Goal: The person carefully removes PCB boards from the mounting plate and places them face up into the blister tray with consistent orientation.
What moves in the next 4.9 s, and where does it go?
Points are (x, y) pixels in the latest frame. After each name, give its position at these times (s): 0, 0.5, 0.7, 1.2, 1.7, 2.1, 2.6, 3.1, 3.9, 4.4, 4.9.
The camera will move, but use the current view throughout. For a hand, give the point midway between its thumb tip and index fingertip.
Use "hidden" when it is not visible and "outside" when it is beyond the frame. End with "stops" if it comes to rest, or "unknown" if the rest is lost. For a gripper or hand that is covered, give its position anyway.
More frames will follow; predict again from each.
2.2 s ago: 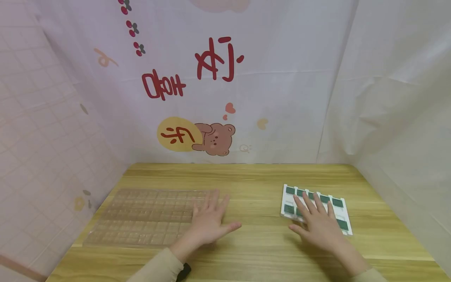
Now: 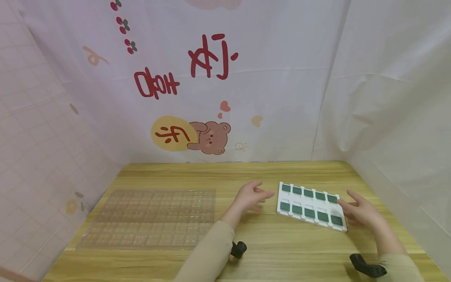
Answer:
white PCB mounting plate: (310, 205) (310, 205) (310, 205) (310, 205) (308, 206) (304, 207) (299, 208) (295, 207) (286, 207) (277, 208) (268, 208)
small green PCB board: (286, 188) (286, 188) (286, 188) (286, 187) (283, 189) (278, 192) (274, 191) (270, 192) (260, 193) (251, 194) (244, 195)
small green PCB board: (285, 206) (285, 206) (285, 206) (285, 207) (283, 209) (279, 212) (275, 212) (270, 213) (261, 214) (252, 215) (245, 216)
left hand: (269, 188) (274, 189) (275, 189) (280, 190) (280, 192) (275, 195) (270, 198) (265, 200) (254, 202) (245, 204) (236, 205)
right hand: (347, 197) (346, 198) (346, 198) (345, 198) (342, 198) (334, 203) (329, 204) (325, 203) (314, 202) (305, 201) (296, 201)

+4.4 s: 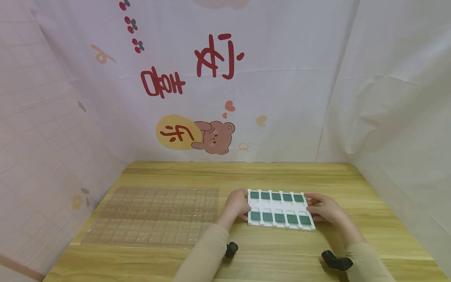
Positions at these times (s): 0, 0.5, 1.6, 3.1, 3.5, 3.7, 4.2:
white PCB mounting plate: (280, 209) (271, 209) (257, 208) stops
small green PCB board: (254, 195) (247, 196) (233, 196) (230, 195) (230, 195) (230, 195) hidden
small green PCB board: (255, 215) (248, 217) (233, 217) stops
left hand: (248, 204) (239, 206) (226, 206) (230, 192) (235, 189) (236, 189) (238, 188)
right hand: (308, 203) (299, 203) (285, 203) (282, 199) (279, 199) stops

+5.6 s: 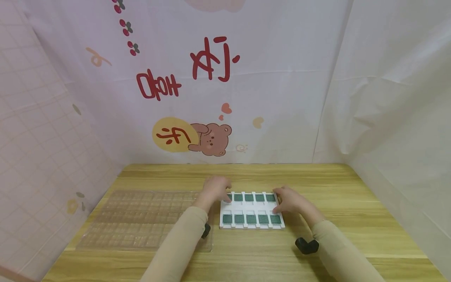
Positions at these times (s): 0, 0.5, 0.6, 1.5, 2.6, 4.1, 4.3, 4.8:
small green PCB board: (228, 197) (228, 197) (228, 197) (228, 197) (228, 197) (227, 192) (223, 190) (211, 186)
left hand: (231, 196) (229, 200) (229, 200) (228, 201) (227, 199) (228, 194) (225, 192) (213, 189)

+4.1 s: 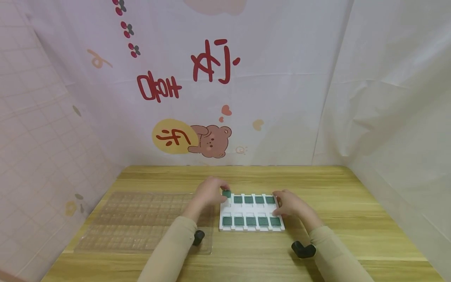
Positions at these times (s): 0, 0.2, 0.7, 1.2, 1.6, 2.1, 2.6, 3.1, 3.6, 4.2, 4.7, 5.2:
small green PCB board: (226, 193) (223, 192) (210, 188) (199, 191) (192, 192) (189, 195) (189, 198) stops
left hand: (228, 196) (225, 194) (213, 191) (201, 193) (193, 195) (188, 197) (188, 200) (188, 200) (189, 200) (193, 193) (204, 190) (218, 196)

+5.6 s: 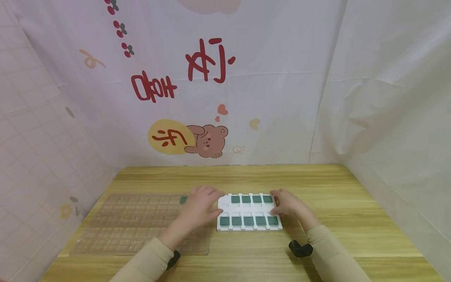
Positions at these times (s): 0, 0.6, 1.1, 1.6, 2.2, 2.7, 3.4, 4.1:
left hand: (224, 204) (227, 216) (225, 222) (224, 226) (223, 226) (224, 225) (225, 225) (226, 221)

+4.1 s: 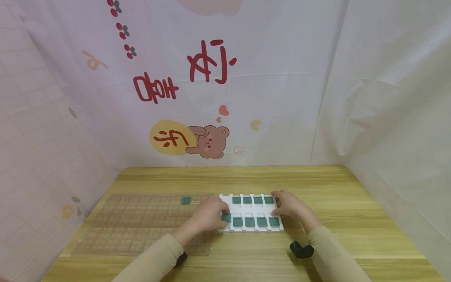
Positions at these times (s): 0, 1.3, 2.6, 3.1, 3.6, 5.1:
small green PCB board: (226, 217) (210, 197) (197, 192) (196, 193) (196, 197) (196, 200)
left hand: (227, 222) (211, 201) (198, 195) (197, 197) stops

